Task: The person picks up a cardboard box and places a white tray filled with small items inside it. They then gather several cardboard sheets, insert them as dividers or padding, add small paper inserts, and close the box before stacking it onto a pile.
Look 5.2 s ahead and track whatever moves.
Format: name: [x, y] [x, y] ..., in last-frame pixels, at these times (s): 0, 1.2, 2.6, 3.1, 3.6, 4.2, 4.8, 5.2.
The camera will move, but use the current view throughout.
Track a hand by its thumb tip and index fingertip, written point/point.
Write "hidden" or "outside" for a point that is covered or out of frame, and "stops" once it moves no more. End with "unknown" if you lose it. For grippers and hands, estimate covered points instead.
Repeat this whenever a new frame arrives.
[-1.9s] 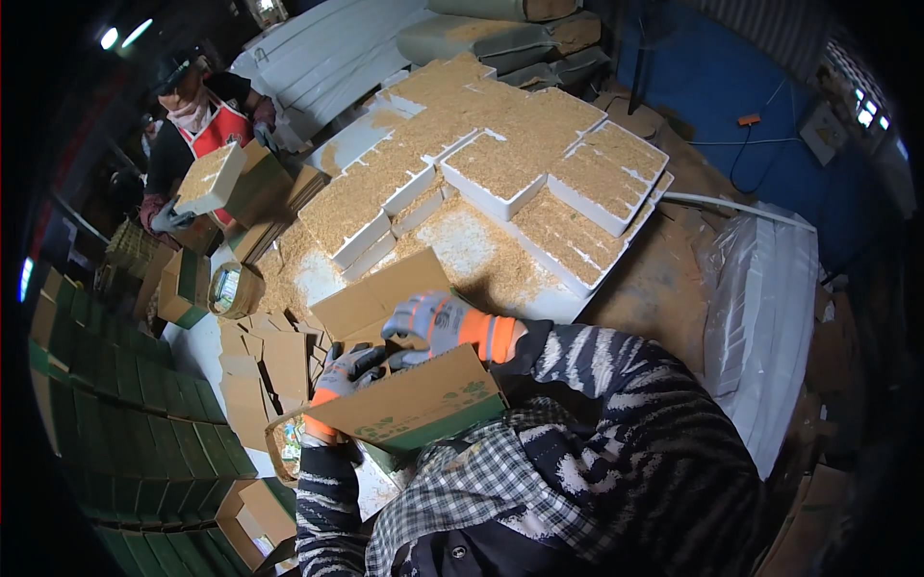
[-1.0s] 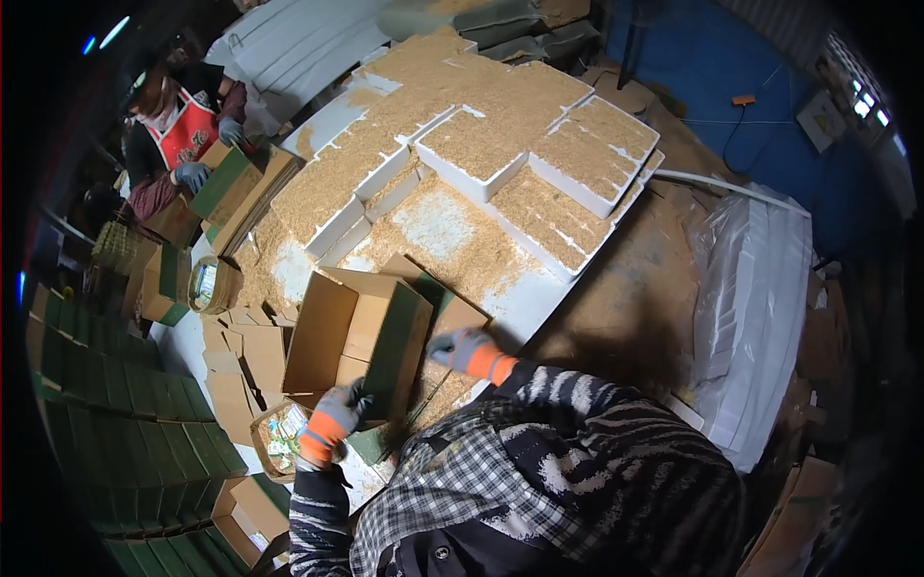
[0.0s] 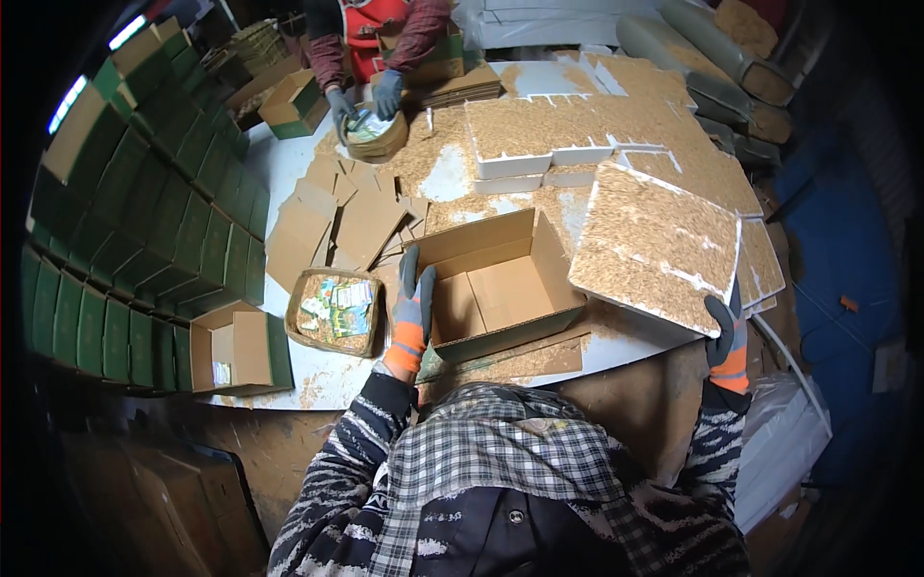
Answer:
green and brown cardboard box: [491, 286] [495, 302] [495, 302] [484, 296] [343, 257] [223, 342] [216, 346] [216, 346]
green and brown cardboard box: [520, 361] [520, 361] [520, 361] [520, 361] [520, 361] [520, 361] [520, 361] [515, 288]
white foam tray filled with husks: [657, 248] [487, 308] hidden hidden hidden hidden hidden hidden
flat cardboard sheet: [368, 224] [369, 221] [511, 294] [481, 299] [332, 265] [209, 345] [199, 354] [199, 354]
small colorful paper card: hidden [359, 293] [474, 300] [481, 300] [352, 283] [228, 352] hidden hidden
left hand: [430, 273]/[415, 250] [378, 294]/[360, 281] [444, 311]/[453, 281] [446, 315]/[413, 310] [215, 397]/[195, 393] [242, 411]/[229, 411] [455, 315]/[444, 281] [460, 280]/[448, 253]
right hand: [705, 316]/[707, 292] [396, 216]/[403, 183] [579, 266]/[570, 222] [530, 301]/[537, 263] [424, 271]/[411, 246] [253, 348]/[270, 317] [489, 379]/[496, 338] [548, 260]/[564, 211]

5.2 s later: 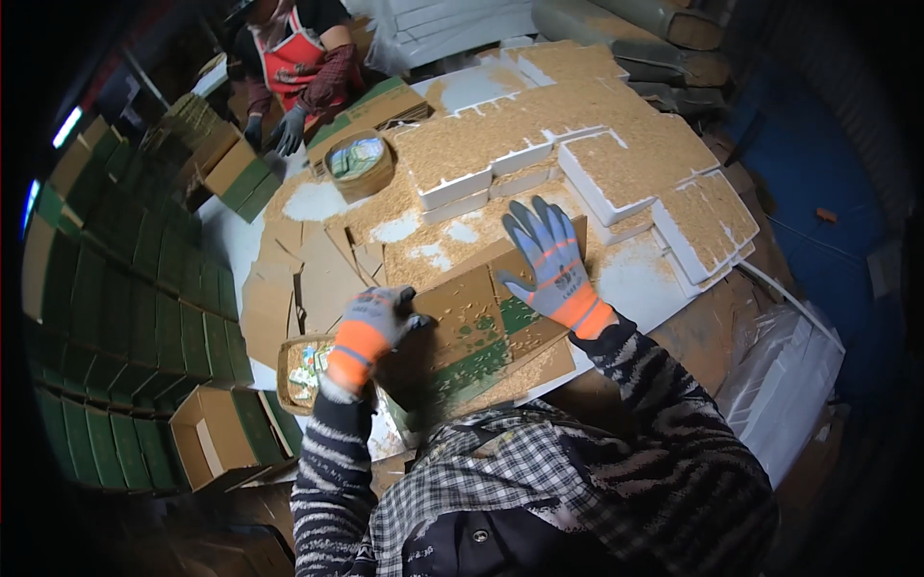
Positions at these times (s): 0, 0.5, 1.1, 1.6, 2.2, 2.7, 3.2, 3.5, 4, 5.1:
green and brown cardboard box: [476, 320] [500, 320] [471, 349] [476, 338] [446, 270] [470, 315] [463, 309] [458, 310] [469, 306] [474, 315]
white foam tray filled with husks: [609, 173] [609, 173] [609, 173] [609, 173] [609, 173] [614, 172] [607, 173] [523, 208] [458, 309] [468, 324]
flat cardboard sheet: [329, 277] [329, 277] [329, 277] [329, 277] [329, 277] [329, 277] [329, 277] [329, 277] [329, 277] [340, 251]
left hand: [424, 322]/[406, 298] [406, 349]/[408, 337] [407, 318]/[408, 296] [445, 336]/[459, 315] [358, 329]/[355, 299] [458, 382]/[459, 363] [406, 324]/[380, 305] [400, 307]/[377, 292] [419, 322]/[389, 294] [347, 362]/[341, 359]
right hand: [504, 282]/[506, 230] [498, 331]/[497, 320] [531, 347]/[521, 330] [490, 372]/[475, 332] [503, 280]/[503, 250] [610, 206]/[636, 209] [638, 196]/[653, 181] [610, 221]/[603, 181] [523, 294]/[510, 252] [373, 252]/[372, 244]

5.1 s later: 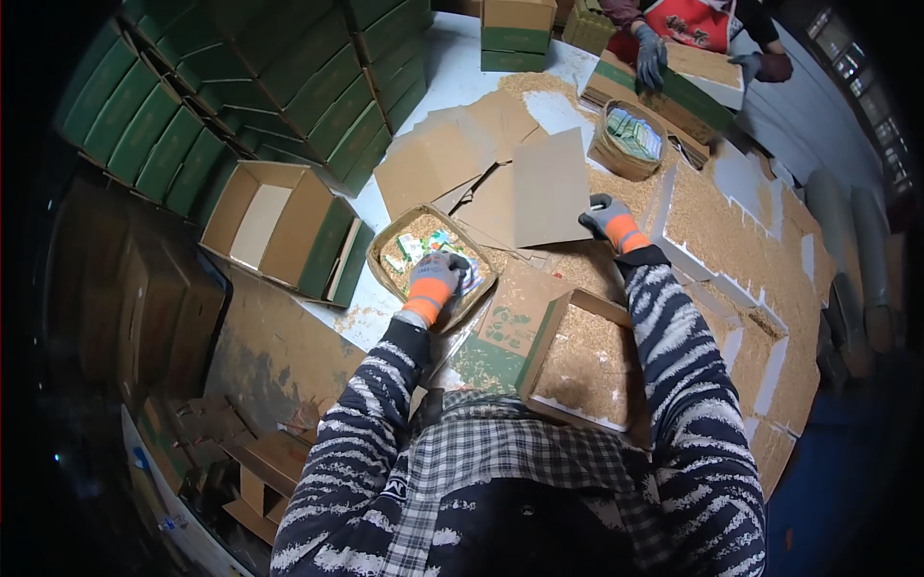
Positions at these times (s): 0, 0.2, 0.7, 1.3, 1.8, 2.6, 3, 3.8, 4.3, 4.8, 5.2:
green and brown cardboard box: [589, 361] [589, 361] [589, 361] [584, 363] [308, 205] [245, 217] stops
green and brown cardboard box: [508, 329] [508, 329] [508, 329] [508, 329] [508, 329] [508, 329] [583, 376] [629, 398] [620, 384] [604, 335] [629, 358]
flat cardboard sheet: [552, 188] [596, 247] [617, 383] [584, 364] [297, 221] [218, 221] stops
small colorful paper card: [456, 267] [449, 279] [594, 386] [566, 370] [281, 259] [216, 242] stops
left hand: [458, 273]/[454, 263] [436, 275]/[438, 264] [564, 365]/[587, 353] [532, 333]/[518, 305] [194, 261]/[194, 253] [472, 370]/[485, 350] [550, 343]/[560, 307] [605, 309]/[620, 293] [527, 258]/[537, 242] [555, 356]/[574, 335] [570, 379]/[585, 366]
right hand: [577, 221]/[580, 212] [646, 316]/[640, 296] [656, 411]/[658, 387] [630, 375]/[652, 344] [387, 236]/[421, 184] [532, 387]/[564, 355] [582, 399]/[614, 368] [582, 421]/[583, 396] [586, 399]/[601, 353] [589, 382]/[585, 369] [712, 379]/[699, 394]

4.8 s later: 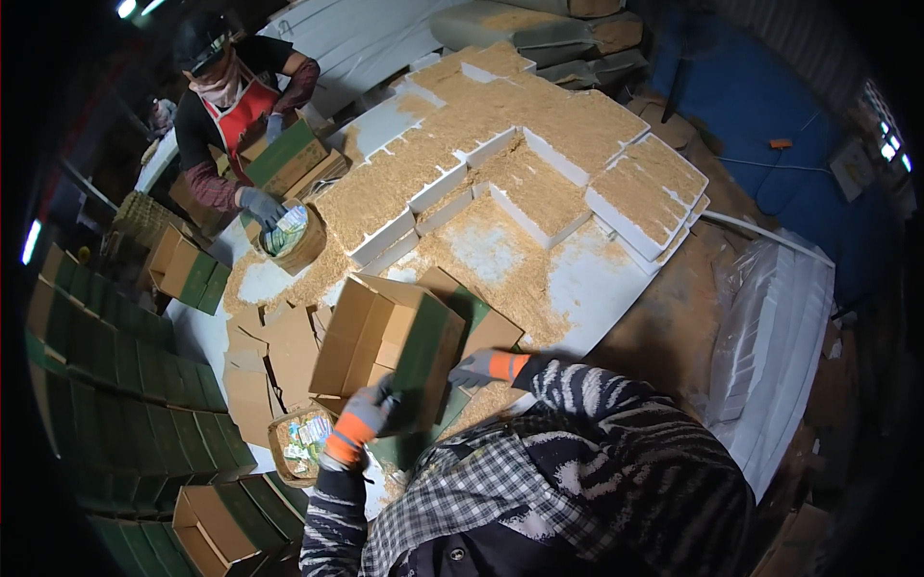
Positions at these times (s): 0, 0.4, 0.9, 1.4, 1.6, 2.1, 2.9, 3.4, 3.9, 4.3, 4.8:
green and brown cardboard box: [387, 353] [406, 325] [397, 350] [395, 390] [405, 375] [394, 368] [406, 368] [406, 368] [406, 368] [422, 360] [276, 390]
white foam tray filled with husks: [534, 192] [534, 192] [531, 223] [398, 312] [374, 363] [384, 385] [358, 398] [358, 398] hidden hidden hidden
flat cardboard sheet: [293, 351] [293, 351] [293, 351] [293, 351] [293, 351] [293, 351] [281, 333] [421, 327] [414, 371] [426, 365] [290, 384]
small colorful paper card: hidden hidden hidden hidden hidden hidden [341, 426] [336, 416] [410, 372] [424, 362] [294, 380]
left hand: [394, 398]/[388, 373] [402, 401]/[402, 382] [341, 389]/[325, 375] [357, 369]/[332, 357] [364, 370]/[332, 357] [367, 390]/[333, 363] [342, 426]/[339, 427] [331, 420]/[329, 420] [384, 394]/[380, 374] [397, 387]/[377, 382] [248, 530]/[233, 517]
right hand: [463, 365]/[452, 362] [557, 220]/[569, 237] [556, 270]/[561, 249] [486, 271]/[484, 239] [433, 318]/[421, 263] [422, 356]/[427, 330] [296, 293]/[288, 286] [411, 391]/[398, 378] [444, 347]/[422, 341] [459, 341]/[465, 304] [334, 367]/[322, 353]

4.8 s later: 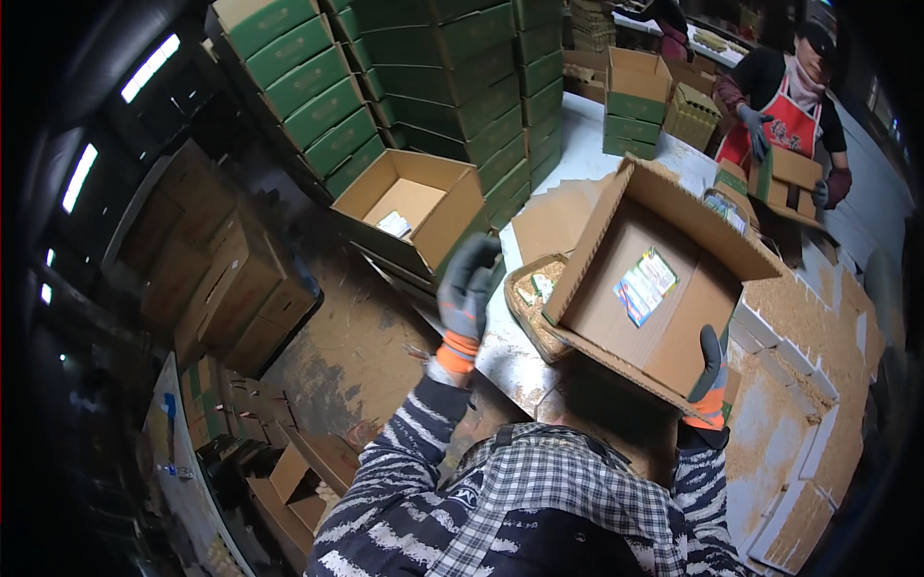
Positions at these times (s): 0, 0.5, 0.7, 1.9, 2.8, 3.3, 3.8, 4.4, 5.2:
green and brown cardboard box: [657, 281] [378, 203] [408, 182] stops
green and brown cardboard box: [729, 397] [729, 397] [729, 397] [762, 436] [731, 448] [715, 411] [734, 426] [695, 407] [695, 411]
white foam tray filled with husks: [794, 529] [794, 529] [794, 529] [794, 529] [794, 529] [794, 529] [796, 528] [782, 429] [694, 409]
flat cardboard sheet: [653, 288] [367, 200] [377, 180] stops
small colorful paper card: [645, 286] [379, 203] [386, 196] hidden hidden hidden hidden hidden hidden
left hand: [475, 268]/[479, 244] [334, 249]/[338, 242] [351, 249]/[341, 240] [690, 361]/[687, 344] [666, 317]/[672, 307] [654, 428]/[677, 420] [697, 366]/[711, 352] [693, 349]/[688, 331] [669, 378]/[684, 342]
right hand: [696, 336]/[695, 316] [420, 218]/[475, 212] [464, 232]/[486, 219] [729, 444]/[744, 439] [689, 453]/[711, 417] [684, 460]/[688, 453] [771, 542]/[771, 562] [791, 486]/[813, 466] [705, 409]/[712, 404]

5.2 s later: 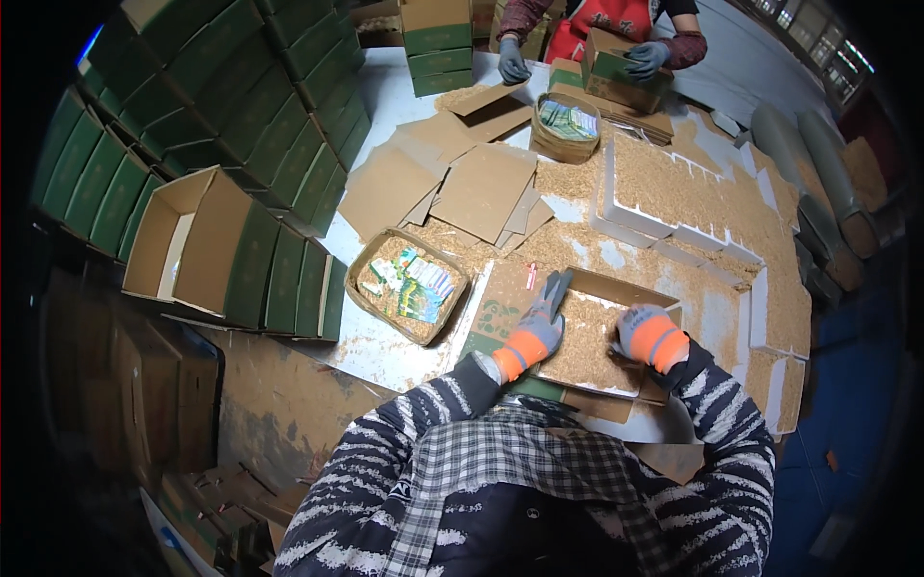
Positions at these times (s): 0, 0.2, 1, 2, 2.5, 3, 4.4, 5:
green and brown cardboard box: [603, 339] [598, 335] [598, 335] [598, 335] [598, 335] [598, 335] [168, 210] [172, 221]
flat cardboard sheet: [484, 190] [484, 190] [611, 242] [649, 362] [649, 362] [649, 362] [164, 229] hidden
small colorful paper card: hidden hidden [423, 284] [542, 308] [558, 325] [581, 358] [168, 230] hidden
left hand: [559, 317]/[561, 275] [558, 311]/[551, 276] [418, 280]/[418, 276] [528, 308]/[530, 311] [550, 314]/[547, 316] [421, 279]/[419, 263] [162, 295]/[161, 279] [402, 370]/[395, 341]
right hand: [613, 334]/[621, 324] [533, 240]/[521, 216] [611, 283]/[600, 269] [556, 328]/[557, 316] [567, 325]/[568, 317] [668, 336]/[692, 304] [203, 214]/[270, 155] [531, 309]/[558, 274]

